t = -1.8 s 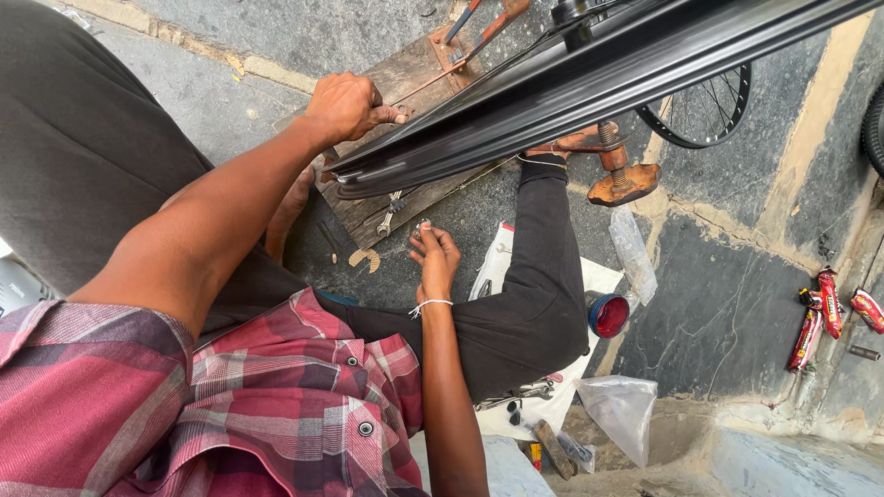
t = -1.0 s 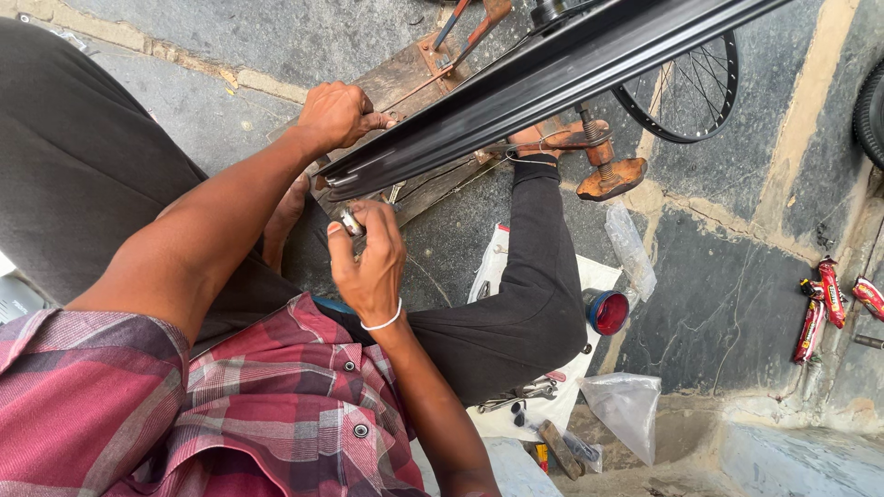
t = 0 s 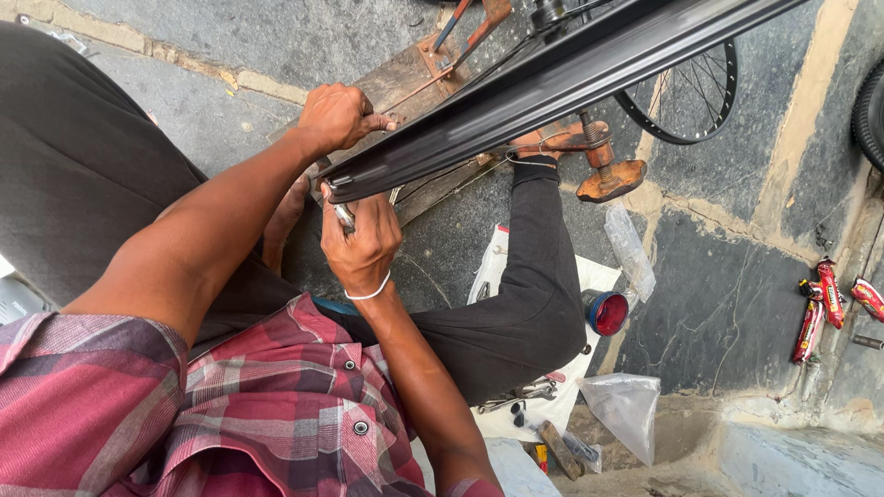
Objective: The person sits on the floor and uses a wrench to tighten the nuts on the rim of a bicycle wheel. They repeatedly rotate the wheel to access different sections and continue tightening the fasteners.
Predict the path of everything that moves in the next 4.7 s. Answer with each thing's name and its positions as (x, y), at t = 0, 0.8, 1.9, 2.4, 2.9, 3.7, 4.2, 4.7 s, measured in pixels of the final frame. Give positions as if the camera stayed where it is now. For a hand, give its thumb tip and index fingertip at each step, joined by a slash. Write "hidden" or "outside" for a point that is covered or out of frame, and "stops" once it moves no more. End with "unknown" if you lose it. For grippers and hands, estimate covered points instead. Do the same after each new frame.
black spoked bicycle wheel: (555, 86) (537, 94) (509, 98) (495, 90) (489, 91) (705, 143) (717, 163) (738, 156)
small round metal spoke wrench: (344, 217) (386, 274) (342, 214) (347, 237) (412, 221) (504, 235) (561, 172) (602, 129)
left hand: (395, 128)/(362, 128) (388, 123)/(362, 124) (379, 115)/(365, 118) (368, 115)/(350, 118) outside/(384, 10) (467, 217)/(456, 180) (583, 198)/(568, 175) (685, 171)/(705, 66)
right hand: (325, 190)/(342, 188) (347, 232)/(381, 267) (334, 194)/(348, 197) (329, 218)/(353, 235) (396, 232)/(415, 221) (479, 278)/(502, 199) (533, 177)/(556, 150) (622, 160)/(603, 126)

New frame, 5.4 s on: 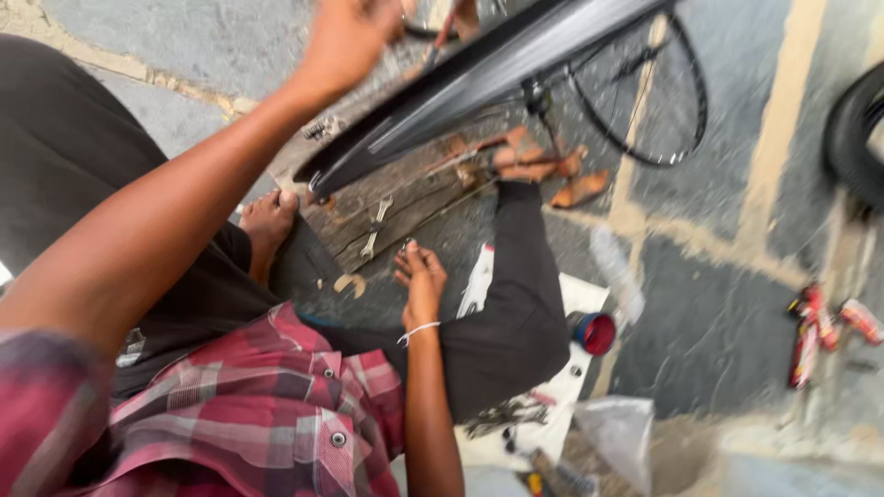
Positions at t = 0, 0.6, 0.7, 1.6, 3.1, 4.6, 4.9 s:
black spoked bicycle wheel: (483, 80) (594, 88) (595, 89) (596, 97) (578, 75) (585, 81) (578, 74)
small round metal spoke wrench: (409, 246) hidden hidden hidden (345, 243) (339, 225) (340, 243)
left hand: (393, 22)/(388, 35) (397, 147)/(357, 151) (398, 148)/(357, 153) (398, 151)/(360, 156) (391, 150)/(355, 151) stops
right hand: (414, 248)/(408, 252) (413, 245)/(410, 252) (412, 246)/(410, 254) (411, 247)/(409, 254) (323, 215)/(345, 232) (328, 198)/(338, 195) (317, 229)/(340, 245)

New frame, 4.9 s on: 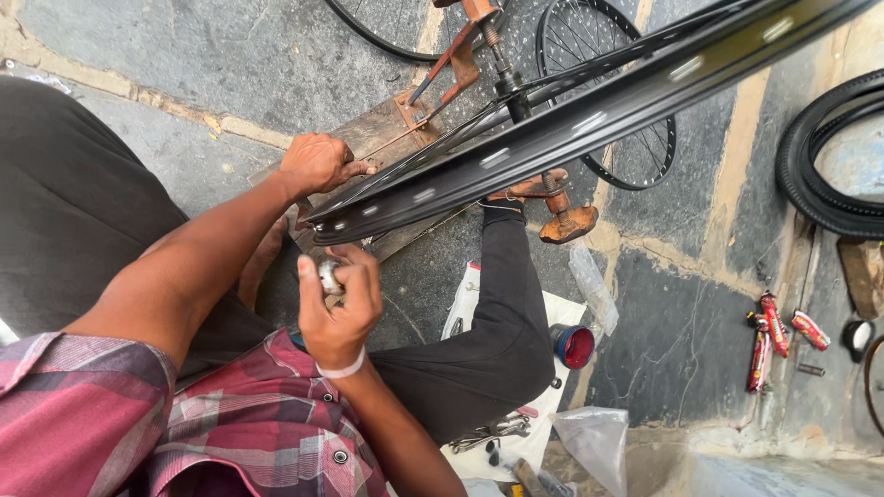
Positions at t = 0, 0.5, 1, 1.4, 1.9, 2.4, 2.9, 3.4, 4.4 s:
black spoked bicycle wheel: (559, 121) (505, 136) (565, 166) (578, 177) (584, 197) (588, 199) (580, 193) (590, 193) (440, 123)
small round metal spoke wrench: (330, 276) (390, 261) (428, 235) (445, 215) (468, 230) (493, 238) (463, 224) (482, 216) hidden
left hand: (375, 171)/(340, 174) (398, 47)/(399, 38) (378, 216)/(372, 189) (413, 206)/(403, 194) (452, 210)/(447, 179) (437, 208)/(429, 182) (446, 215)/(435, 201) (466, 201)/(456, 173) (162, 107)/(199, 139)
right hand: (307, 263)/(330, 278) (376, 277)/(402, 255) (405, 269)/(417, 216) (419, 246)/(435, 191) (460, 217)/(493, 222) (472, 275)/(500, 219) (439, 256)/(441, 202) (470, 204)/(512, 192) (389, 287)/(385, 290)

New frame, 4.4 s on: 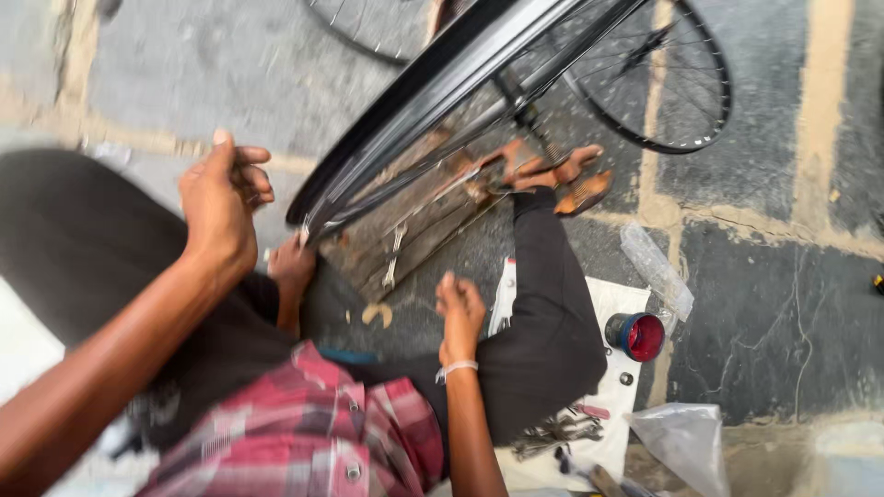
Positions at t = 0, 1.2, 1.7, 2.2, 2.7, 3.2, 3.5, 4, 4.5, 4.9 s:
black spoked bicycle wheel: (470, 97) (606, 70) (609, 71) (610, 66) (608, 66) (557, 46) (556, 48) (566, 43) (552, 48) (557, 68)
small round metal spoke wrench: hidden hidden hidden hidden hidden (366, 242) (355, 244) (353, 250) (350, 239) (348, 240)
left hand: (227, 132)/(260, 154) (419, 159)/(383, 170) (421, 160)/(388, 174) (422, 164)/(394, 173) (421, 163)/(393, 170) (417, 165)/(391, 168) stops
right hand: (449, 273)/(447, 277) (459, 259)/(460, 266) (459, 262)/(461, 269) (460, 261)/(460, 268) (455, 259)/(455, 266) (336, 227)/(352, 212) (338, 220)/(348, 212) (339, 224)/(354, 231) (326, 211)/(355, 239) (336, 216)/(352, 230)

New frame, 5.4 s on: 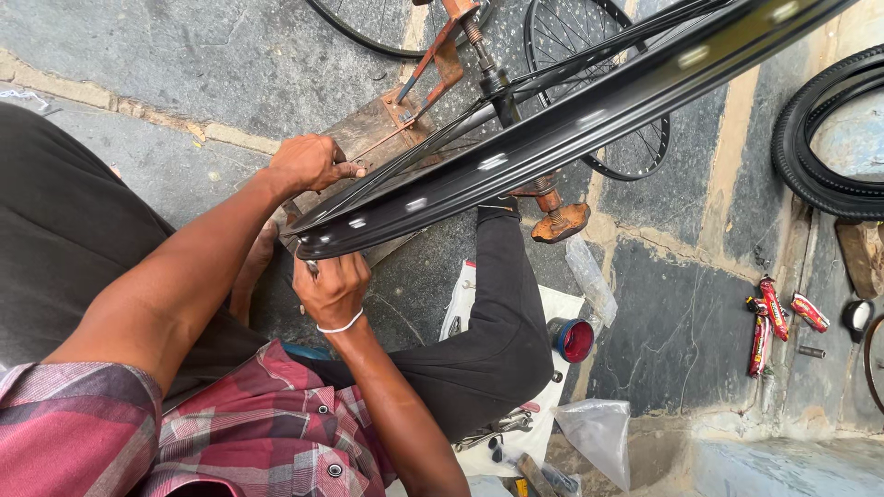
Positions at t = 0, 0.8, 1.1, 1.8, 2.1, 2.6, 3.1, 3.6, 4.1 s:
black spoked bicycle wheel: (536, 134) (507, 131) (499, 133) (501, 136) (503, 140) (492, 142) (478, 143) (481, 140) (584, 130)
small round metal spoke wrench: (311, 266) (316, 279) (310, 272) (307, 269) (336, 290) (311, 277) (315, 264) (335, 287) (406, 247)
left hand: (365, 174)/(336, 173) (356, 169)/(341, 164) (355, 168)/(341, 164) (361, 170)/(341, 169) (358, 169)/(340, 169) (350, 165)/(341, 163) (348, 164)/(340, 161) (346, 165)/(338, 159) (382, 0)/(402, 9)
right hand: (305, 241)/(312, 236) (292, 255)/(323, 283) (298, 248)/(318, 263) (299, 247)/(312, 254) (303, 260)/(338, 294) (293, 253)/(320, 279) (304, 245)/(316, 242) (312, 287)/(336, 295) (395, 260)/(435, 233)

